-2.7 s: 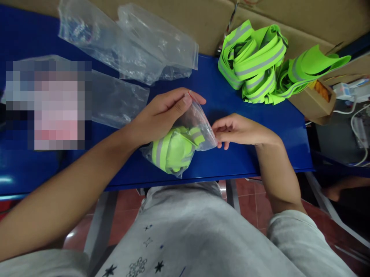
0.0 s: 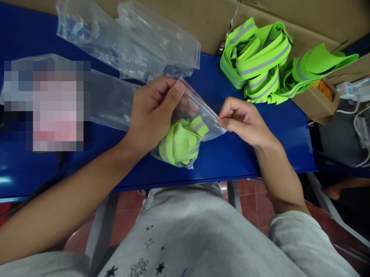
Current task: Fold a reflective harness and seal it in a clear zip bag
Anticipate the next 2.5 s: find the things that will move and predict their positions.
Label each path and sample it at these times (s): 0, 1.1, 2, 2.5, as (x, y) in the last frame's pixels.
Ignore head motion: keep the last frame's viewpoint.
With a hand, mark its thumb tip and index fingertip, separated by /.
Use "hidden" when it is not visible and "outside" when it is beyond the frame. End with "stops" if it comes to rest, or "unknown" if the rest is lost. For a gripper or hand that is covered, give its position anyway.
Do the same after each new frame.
clear zip bag with folded green harness: (184, 132) (187, 138) (189, 143) (190, 146)
left hand: (189, 81)/(190, 98) (194, 88)/(200, 105) (201, 96)/(197, 112) (211, 112)/(204, 117)
right hand: (212, 123)/(223, 123) (208, 118)/(217, 124) (208, 122)/(213, 125) (207, 123)/(215, 127)

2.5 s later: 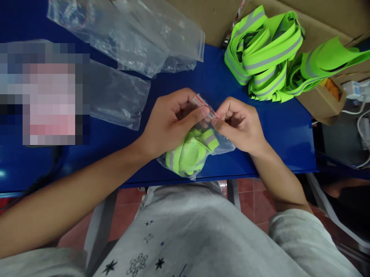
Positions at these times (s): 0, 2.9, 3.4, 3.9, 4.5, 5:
neon green reflective harness: (265, 52) (289, 50) (334, 26) (346, 12) (297, 68) (249, 103)
right hand: (211, 121)/(219, 124) (254, 84)/(256, 52) outside unknown

